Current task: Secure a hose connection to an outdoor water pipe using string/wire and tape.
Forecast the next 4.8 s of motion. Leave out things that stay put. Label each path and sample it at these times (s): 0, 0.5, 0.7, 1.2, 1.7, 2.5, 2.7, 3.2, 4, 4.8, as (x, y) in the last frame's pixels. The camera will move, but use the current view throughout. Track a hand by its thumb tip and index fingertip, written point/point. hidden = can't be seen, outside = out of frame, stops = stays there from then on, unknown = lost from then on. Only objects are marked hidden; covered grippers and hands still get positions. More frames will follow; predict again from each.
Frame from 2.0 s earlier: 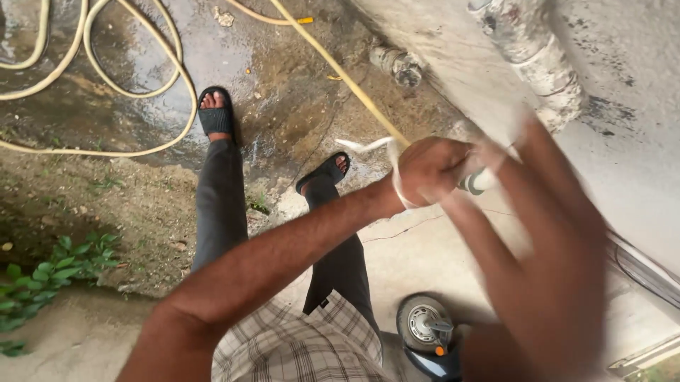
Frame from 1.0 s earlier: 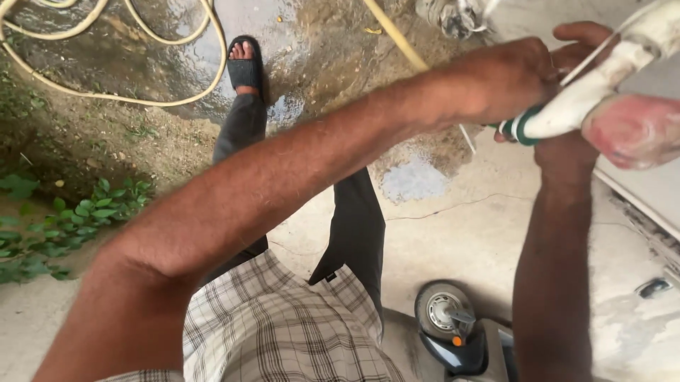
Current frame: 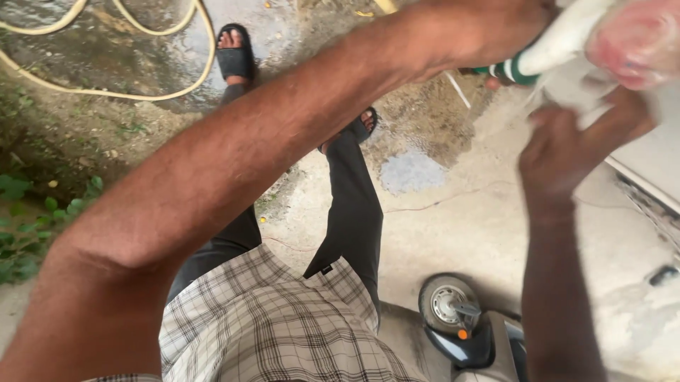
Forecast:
white string: (508, 70) (526, 124) (553, 129) (579, 81) (641, 23) (627, 3) (625, 0) outside (612, 20) outside
left hand: (556, 7)/(552, 40) (561, 28)/(554, 41) (568, 68)/(574, 38) (596, 41)/outside (593, 70)/(655, 12) (605, 4)/(611, 9) (612, 4)/(592, 32) outside/(618, 2) (563, 0)/outside outside
right hand: (550, 100)/(550, 110) (462, 252)/(473, 259) (534, 260)/(509, 258) (544, 207)/(506, 224) (528, 100)/(510, 119) outside (633, 172)/outside outside (574, 164)/(552, 173) (631, 94)/(551, 142)

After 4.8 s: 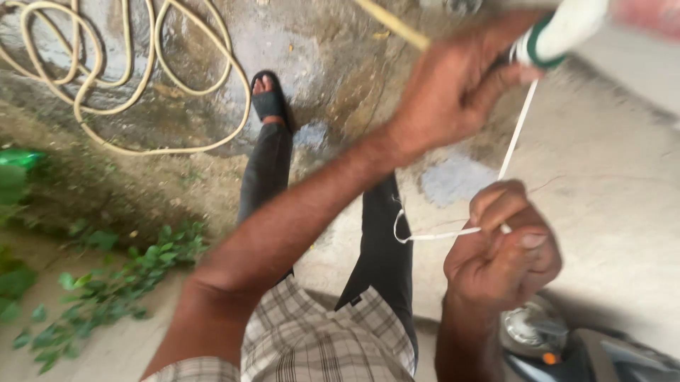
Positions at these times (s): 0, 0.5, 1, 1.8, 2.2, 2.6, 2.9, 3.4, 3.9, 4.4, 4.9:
white string: (516, 136) (530, 71) (539, 63) (549, 55) (503, 127) (544, 131) (546, 144) (539, 142) (533, 167) (544, 110) (554, 56)
left hand: (533, 84)/(546, 20) (533, 129)/(558, 82) (520, 85)/(546, 75) (535, 96)/(533, 102) (530, 104)/(522, 115) (536, 107)/(530, 104) (580, 60)/(551, 88) (537, 117)/(561, 90) (518, 123)/(557, 94) (499, 115)/(521, 89) (507, 61)/(553, 65)
right hand: (533, 230)/(492, 251) (414, 47)/(419, 90) outside (518, 97)/(543, 61) (550, 102)/(575, 70) (571, 190)/(572, 192) (484, 234)/(501, 245) (551, 179)/(525, 192) (536, 215)/(499, 234) (430, 43)/(440, 61) (447, 27)/(482, 24)

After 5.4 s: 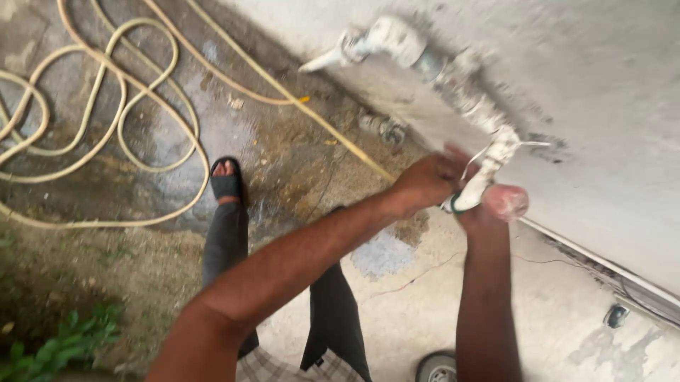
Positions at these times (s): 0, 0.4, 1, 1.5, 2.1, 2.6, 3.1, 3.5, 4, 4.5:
white string: (478, 156) (442, 201) (447, 183) (459, 183) (460, 168) (460, 158) (446, 187) (460, 188) (450, 214) (446, 210)
left hand: (465, 183)/(467, 179) (455, 182)/(455, 188) (440, 181)/(446, 158) (444, 172)/(455, 147) (442, 178)/(447, 190) (459, 171)/(458, 178) (457, 161)/(452, 177) (426, 177)/(438, 176) (423, 204)/(426, 211) (432, 205)/(432, 214)
right hand: (484, 168)/(468, 163) (499, 174)/(481, 173) (487, 207)/(485, 207) (463, 208)/(458, 211) (423, 167)/(421, 147) (478, 151)/(455, 147) (494, 150)/(482, 151) (487, 197)/(484, 198) (448, 237)/(452, 236) (446, 232)/(447, 231)

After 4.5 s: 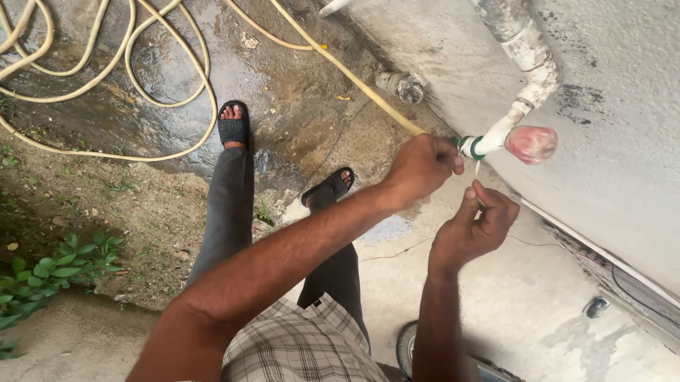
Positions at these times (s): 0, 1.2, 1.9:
white string: (476, 167) (476, 151) (466, 151)
left hand: (459, 161)/(458, 170) (477, 158)/(475, 162) (471, 159)/(468, 165)
right hand: (472, 189)/(474, 188) (478, 184)/(466, 176) (480, 177)/(474, 175)

